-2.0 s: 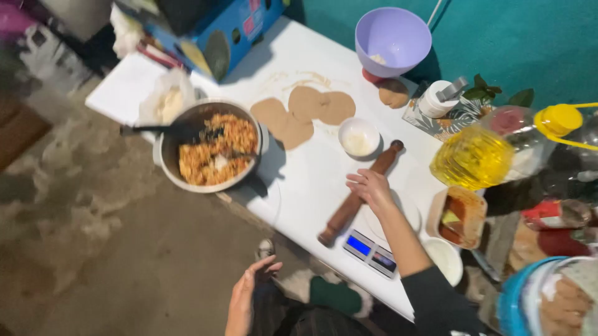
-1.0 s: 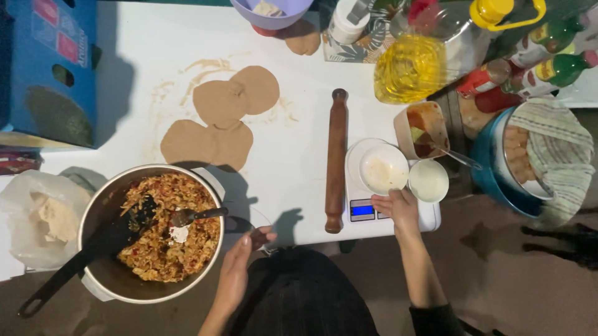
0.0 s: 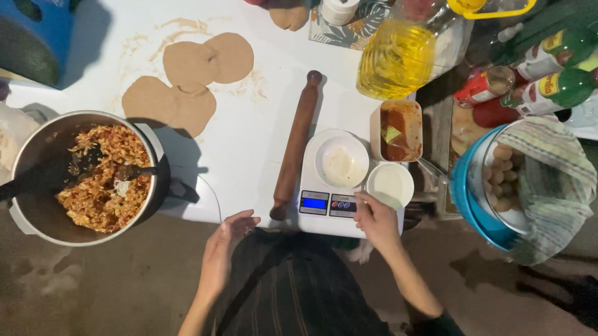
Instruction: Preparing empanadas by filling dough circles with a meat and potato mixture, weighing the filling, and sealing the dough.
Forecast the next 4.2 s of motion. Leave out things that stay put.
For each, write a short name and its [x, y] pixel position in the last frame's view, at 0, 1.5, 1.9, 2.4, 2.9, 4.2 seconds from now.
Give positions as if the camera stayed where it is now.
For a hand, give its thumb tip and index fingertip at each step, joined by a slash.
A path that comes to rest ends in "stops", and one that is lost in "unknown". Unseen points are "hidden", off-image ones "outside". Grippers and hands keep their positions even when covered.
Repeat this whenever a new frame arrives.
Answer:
metal spoon with black handle: [139, 172] [120, 144] [120, 164] [133, 169] [121, 162] [373, 173]
left hand: [223, 223]/[250, 214] [70, 248]/[84, 235] [84, 235]/[101, 227] [91, 230]/[124, 218] [85, 239]/[118, 222] [232, 246]/[249, 238]
right hand: [358, 201]/[354, 197] [139, 155]/[138, 156] [138, 155]/[131, 162] [153, 168]/[143, 177] [144, 159]/[128, 161] [385, 186]/[373, 173]

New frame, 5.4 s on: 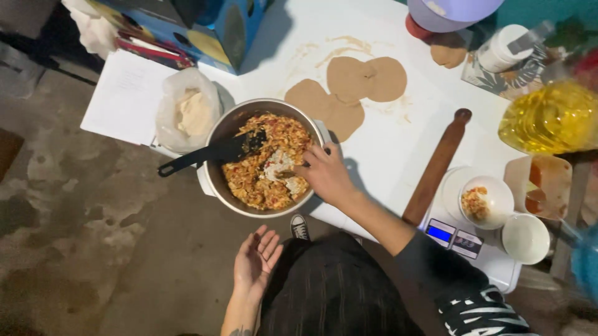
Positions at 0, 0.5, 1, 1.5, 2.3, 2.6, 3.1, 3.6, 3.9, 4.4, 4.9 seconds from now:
metal spoon with black handle: [297, 173] [296, 182] [300, 184] [319, 173] [517, 215] [523, 215] [546, 214] [533, 222] [522, 223] [505, 228] [527, 225]
left hand: [251, 236]/[264, 228] [241, 235]/[255, 227] [241, 235]/[255, 228] [251, 235]/[265, 229] [331, 243]/[342, 241] [336, 255]/[348, 251] [338, 260]/[349, 254] [360, 251]/[365, 246] [426, 243]/[426, 231] [460, 233]/[451, 214] [415, 231]/[411, 219]
right hand: [306, 174]/[295, 169] [310, 180]/[295, 179] [306, 181]/[299, 181] [325, 175]/[319, 172] [523, 234]/[520, 222] [531, 233]/[530, 220] [557, 230]/[553, 221] [550, 238]/[547, 226] [524, 236]/[519, 224] [512, 238]/[507, 227] [540, 232]/[534, 224]

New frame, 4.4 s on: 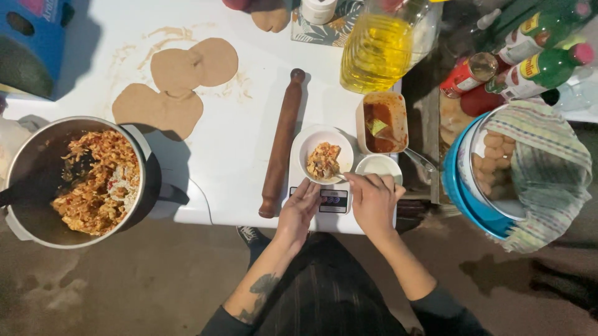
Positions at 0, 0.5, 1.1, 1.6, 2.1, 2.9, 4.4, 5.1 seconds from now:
metal spoon with black handle: [345, 176] [361, 167] [366, 159] [356, 165] [357, 163] [347, 170] [364, 155] [356, 162]
left hand: [312, 195]/[311, 179] [267, 208]/[272, 195] [234, 230]/[239, 217] [234, 230]/[240, 217] [234, 226]/[243, 215] [306, 197]/[316, 185] [207, 238]/[219, 223] [207, 239]/[219, 225]
right hand: [353, 184]/[347, 176] [371, 171]/[368, 165] [375, 166]/[371, 159] [366, 172]/[360, 164] [372, 171]/[367, 164] [359, 171]/[349, 166] [374, 158]/[370, 153] [368, 165]/[362, 159]

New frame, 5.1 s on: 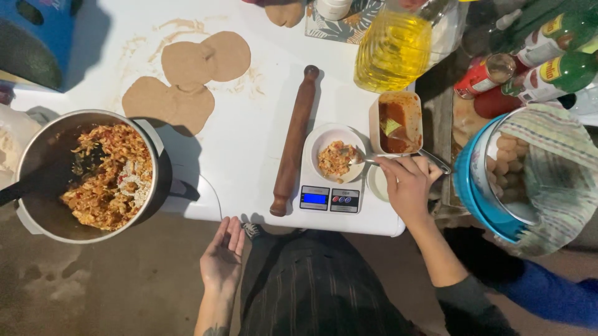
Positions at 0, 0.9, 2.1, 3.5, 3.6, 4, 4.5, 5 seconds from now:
metal spoon with black handle: [372, 161] [384, 145] [362, 171] [377, 148] [386, 147] [398, 155] [364, 146] [131, 192]
left hand: [218, 233]/[228, 219] [215, 231]/[226, 217] [218, 231]/[228, 219] [298, 188]/[292, 169] [266, 188]/[259, 170] [205, 226]/[199, 215] [181, 244]/[170, 232] [112, 255]/[107, 244]
right hand: [384, 164]/[379, 158] [402, 154]/[399, 146] [385, 179]/[366, 171] [393, 162]/[389, 151] [400, 160]/[400, 150] [412, 168]/[412, 158] [372, 160]/[373, 147] [145, 191]/[143, 183]

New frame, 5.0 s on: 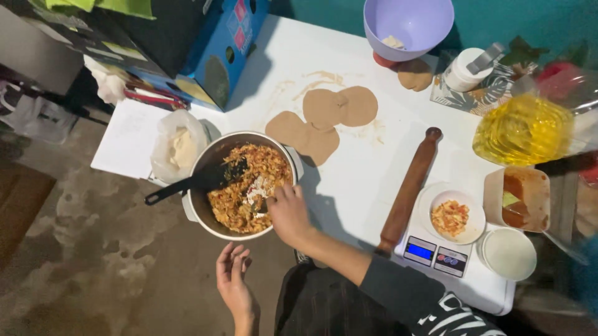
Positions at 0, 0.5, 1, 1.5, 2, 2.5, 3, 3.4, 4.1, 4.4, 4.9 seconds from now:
metal spoon with black handle: [263, 207] [253, 195] [344, 190] [470, 241] [478, 255] [467, 249] [464, 246] [466, 241] [473, 245] stops
left hand: [236, 257]/[232, 246] [219, 193]/[221, 182] [258, 169]/[255, 152] [332, 162]/[320, 146] [326, 154]/[313, 132] [416, 201]/[418, 187] [428, 208]/[428, 195] [313, 141]/[301, 125] [309, 138]/[306, 133] [308, 136]/[305, 135] [300, 134]/[305, 134]
right hand: [275, 209]/[274, 201] [259, 208]/[259, 199] [354, 211]/[356, 200] [476, 255]/[488, 248] [488, 274]/[498, 265] [483, 269]/[486, 255] [471, 260]/[480, 248] [468, 241]/[489, 230] [332, 146]/[335, 134] [321, 141]/[326, 138] [311, 148]/[314, 143]

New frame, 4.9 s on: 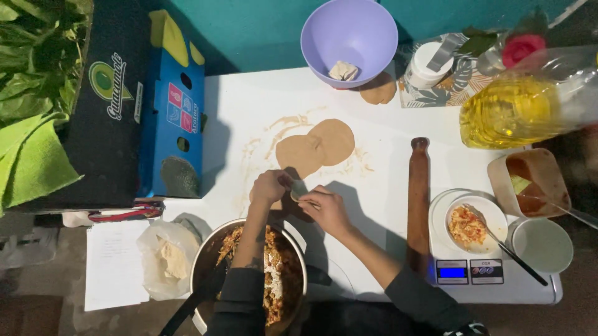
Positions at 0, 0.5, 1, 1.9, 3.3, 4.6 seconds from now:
flat dough circle: [299, 201] [305, 206] [304, 205] [286, 207] [371, 238] [360, 219]
left hand: [285, 186]/[290, 183] [290, 202]/[288, 193] [289, 196]/[287, 193] [271, 193]/[278, 185] [358, 226]/[359, 220] [366, 252]/[359, 224]
right hand: [302, 203]/[303, 197] [313, 203]/[315, 196] [311, 200]/[315, 195] [289, 203]/[288, 197] [380, 225]/[378, 219] [371, 233]/[371, 207]

